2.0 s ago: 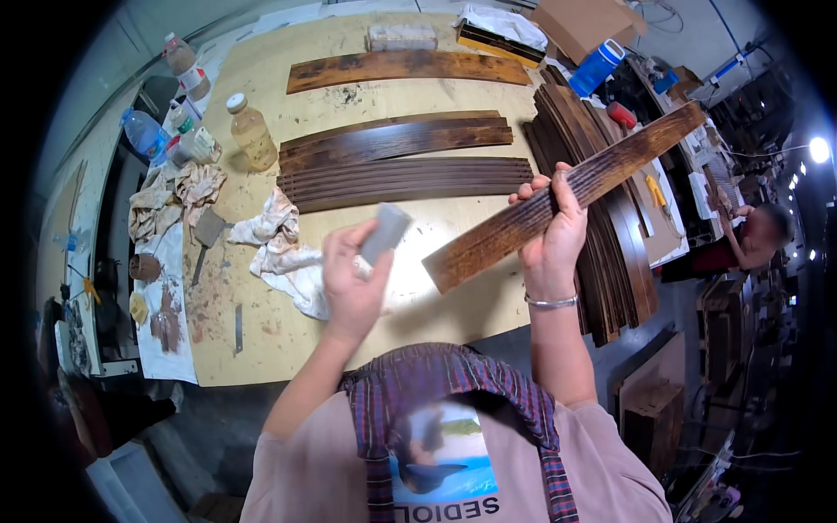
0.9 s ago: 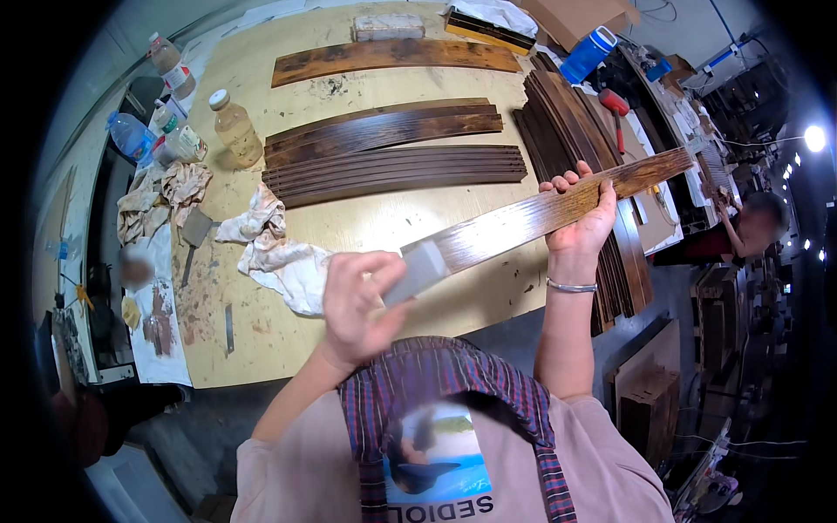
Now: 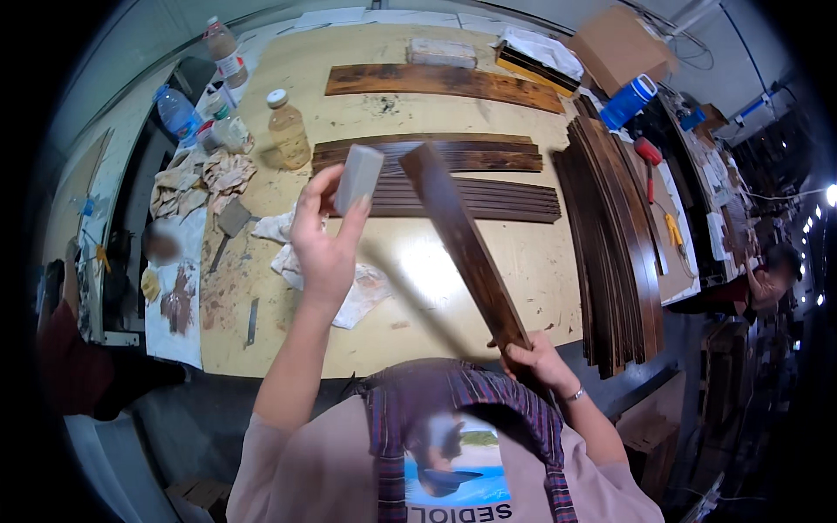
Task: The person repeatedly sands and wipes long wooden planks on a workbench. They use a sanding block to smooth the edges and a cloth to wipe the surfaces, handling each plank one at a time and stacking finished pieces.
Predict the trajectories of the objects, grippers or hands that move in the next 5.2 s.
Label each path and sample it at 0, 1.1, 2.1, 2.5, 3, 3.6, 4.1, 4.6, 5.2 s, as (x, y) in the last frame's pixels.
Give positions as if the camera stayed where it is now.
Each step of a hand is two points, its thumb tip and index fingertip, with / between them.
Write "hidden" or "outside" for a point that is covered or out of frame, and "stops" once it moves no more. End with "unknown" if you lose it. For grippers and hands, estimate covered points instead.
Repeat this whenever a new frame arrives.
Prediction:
dark stained wooden plank: (479, 272) (445, 301) (546, 182) (613, 209) (617, 213) (590, 242) (590, 250) (585, 252) (580, 254)
gray sanding block: (358, 180) (219, 302) stops
stained white cloth: (343, 281) (343, 281) (498, 235) (405, 311) (435, 305) (383, 278) (381, 252) stops
left hand: (364, 203)/(344, 173) (323, 261)/(298, 233) (497, 262)/(508, 236) (402, 311)/(409, 297) (417, 321)/(439, 291) (386, 288)/(393, 260) (443, 313)/(453, 294) stops
right hand: (506, 345)/(495, 347) (495, 361)/(495, 367) (570, 201)/(528, 209) (667, 204)/(617, 173) (667, 218)/(618, 188) (655, 224)/(614, 198) (658, 229)/(619, 205) (654, 231)/(614, 206) (650, 234)/(612, 209)

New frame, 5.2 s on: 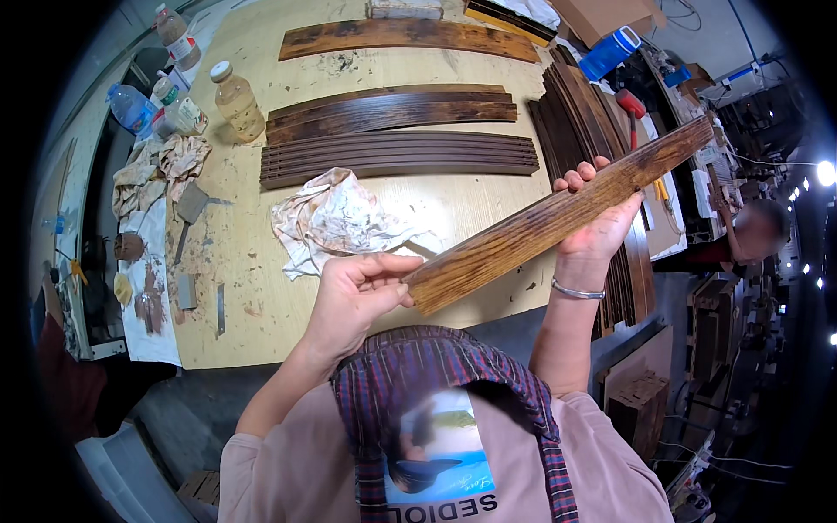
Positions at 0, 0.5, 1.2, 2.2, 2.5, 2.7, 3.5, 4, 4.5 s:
dark stained wooden plank: (565, 212) (565, 216) (546, 290) (544, 223) (521, 240) (514, 241) (423, 255) (416, 263) (416, 263)
stained white cloth: (336, 220) (336, 220) (343, 220) (350, 266) (340, 247) (323, 225) (231, 270) (290, 269) (290, 258)
left hand: (405, 284)/(417, 261) (405, 280)/(416, 261) (338, 233)/(337, 215) (358, 260)/(359, 245) (333, 237)/(338, 227) (308, 218)/(318, 210) (203, 282)/(214, 259) (260, 279)/(275, 250) (237, 299)/(233, 278)
right hand: (643, 191)/(600, 162) (638, 193)/(600, 166) (658, 284)/(641, 279) (652, 190)/(631, 182) (644, 215)/(625, 212) (648, 229)/(631, 226) (508, 241)/(489, 241) (390, 259)/(387, 241) (356, 183)/(351, 187)

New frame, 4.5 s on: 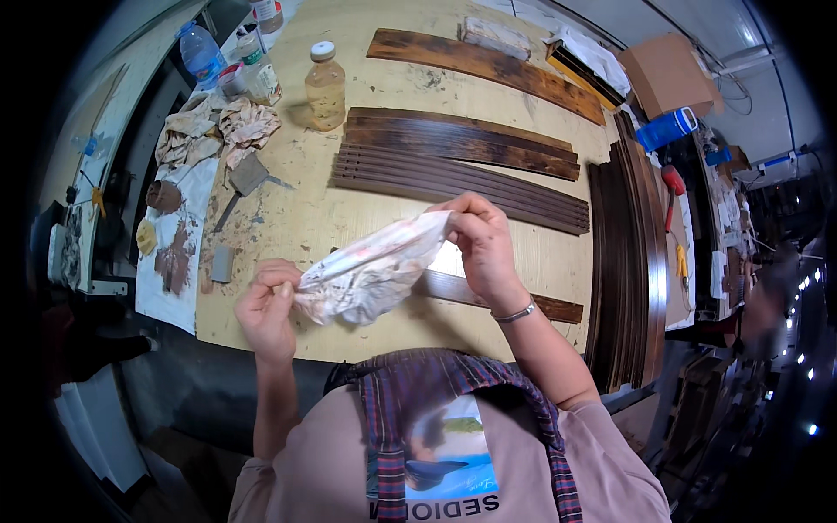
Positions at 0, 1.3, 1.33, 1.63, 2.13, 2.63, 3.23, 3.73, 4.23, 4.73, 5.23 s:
dark stained wooden plank: (458, 289) (458, 289) (458, 289) (458, 289) (458, 289) (458, 289) (458, 297) (475, 344) (467, 344) (467, 319) (477, 299)
stained white cloth: (373, 271) (283, 248) (284, 245) (297, 246) (292, 246) (280, 266) (311, 277) (320, 290) (326, 286) (409, 326) (512, 250)
white-capped bottle of yellowish liquid: (324, 89) (315, 86) (313, 109) (339, 159) (326, 116) (324, 100) stops
left hand: (296, 293)/(298, 271) (279, 229)/(261, 196) (279, 225)/(262, 192) (297, 219)/(284, 187) (293, 234)/(283, 197) (287, 264)/(273, 225) (304, 270)/(296, 230) (359, 277)/(374, 249) (361, 285)/(386, 250) (443, 342)/(478, 326) (479, 264)/(499, 252)
right hand: (450, 215)/(444, 218) (319, 114)/(316, 76) (320, 123)/(314, 88) (339, 169)/(326, 150) (333, 133)/(324, 97) (356, 127)/(363, 98) (520, 327)/(524, 303) (518, 386)/(520, 353) (506, 390)/(516, 359) (507, 381)/(521, 351) (513, 361)/(526, 328)

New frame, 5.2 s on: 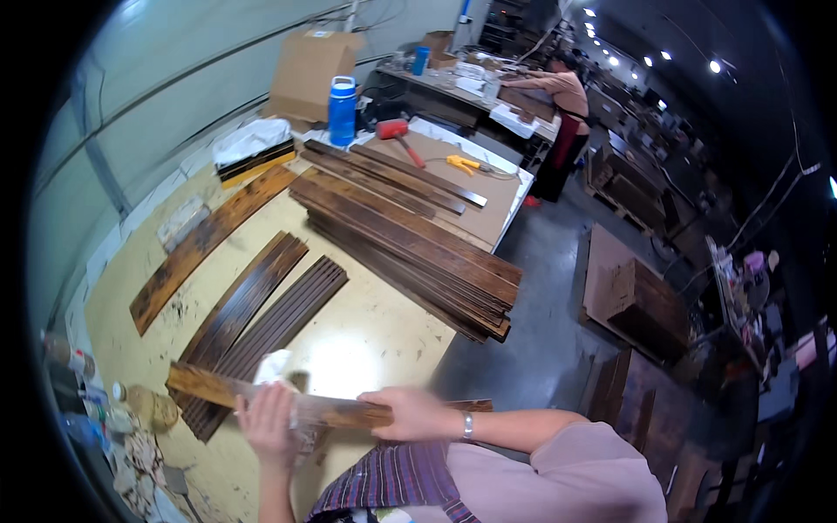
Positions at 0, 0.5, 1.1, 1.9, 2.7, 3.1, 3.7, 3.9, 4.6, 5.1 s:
dark stained wooden plank: (333, 412) (324, 324) (320, 245) (295, 300) (294, 302) (271, 366) (351, 406) (340, 419) (376, 339) (401, 217)
stained white cloth: (280, 386) (227, 386) (313, 426) (319, 423) (287, 412) (277, 400) (247, 408) (223, 420) (263, 433) (286, 438)
left hand: (284, 411)/(280, 393) (207, 372)/(195, 347) (272, 421)/(261, 401) (320, 403)/(315, 382) (260, 397)/(262, 381) (304, 385)/(295, 353) (220, 382)/(207, 358) (177, 395)/(182, 380) (219, 428)/(225, 429) (279, 448)/(278, 444)
right hand: (379, 431)/(361, 402) (371, 360)/(357, 359) (344, 222)/(302, 236) (317, 272)/(276, 287) (313, 278)/(277, 302) (314, 354)/(324, 391) (403, 399)/(415, 412) (421, 410)/(435, 424) (424, 361)/(416, 326) (411, 241)/(417, 218)

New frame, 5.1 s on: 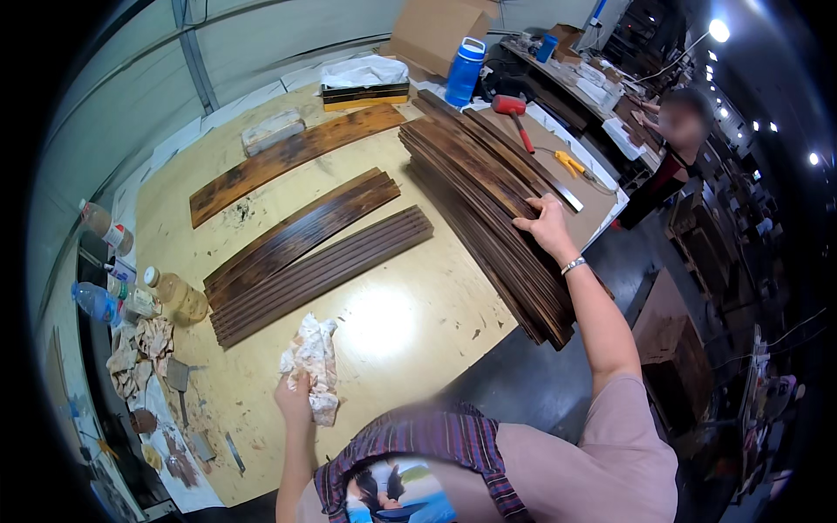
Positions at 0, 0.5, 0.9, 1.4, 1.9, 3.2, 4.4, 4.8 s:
dark stained wooden plank: (513, 196) (508, 176) (508, 183) (502, 197) (502, 197) (502, 197) hidden hidden
dark stained wooden plank: (330, 285) (330, 285) (330, 285) (330, 285) (325, 302) (345, 361) (303, 238) (313, 259)
stained white cloth: (314, 366) (314, 365) (313, 362) (310, 363) (314, 364) (297, 370) (321, 344) (257, 351)
left hand: (304, 374)/(303, 369) (311, 382)/(306, 378) (311, 384)/(305, 376) (308, 383)/(303, 378) (318, 382)/(312, 375) (304, 365)/(300, 345) (352, 353)/(349, 315) (291, 365)/(266, 333)
right hand: (514, 223)/(527, 203) (532, 201)/(526, 192) (513, 199)/(516, 180) (420, 234)/(432, 211) (427, 240)/(435, 236) (484, 360)/(478, 347) (382, 182)/(342, 204) (397, 179)/(361, 202)

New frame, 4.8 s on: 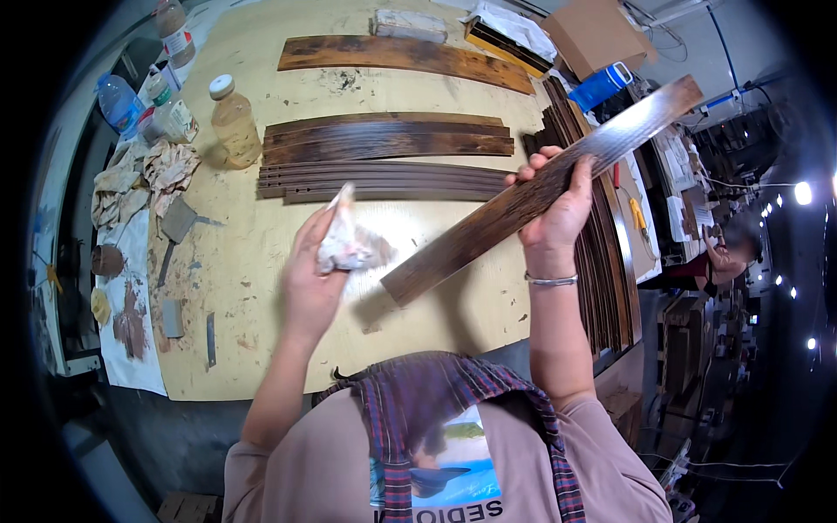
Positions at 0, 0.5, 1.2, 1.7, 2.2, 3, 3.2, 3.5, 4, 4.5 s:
dark stained wooden plank: (549, 183) (515, 191) (461, 186) (493, 189) (401, 213) (416, 259) (426, 265) (428, 250) (436, 291) (424, 305)
stained white cloth: (347, 238) (353, 237) (336, 250) (336, 250) (336, 250) (347, 267) (338, 243) (469, 288) (332, 188) (270, 185)
left hand: (357, 269)/(349, 219) (377, 263)/(373, 217) (437, 248)/(432, 237) (404, 305)/(409, 297) (420, 222)/(405, 203) (335, 230)/(318, 209) (349, 252)/(339, 229) (445, 314)/(465, 286) (344, 224)/(346, 193) (279, 187)/(271, 171)
right hand: (593, 157)/(548, 152) (553, 157)/(507, 156) (478, 174)/(431, 180) (525, 161)/(471, 166) (441, 211)/(409, 258) (462, 269)/(439, 315) (469, 272)/(444, 311) (468, 284)/(450, 292) (469, 309)/(453, 335) (489, 361)/(490, 363)

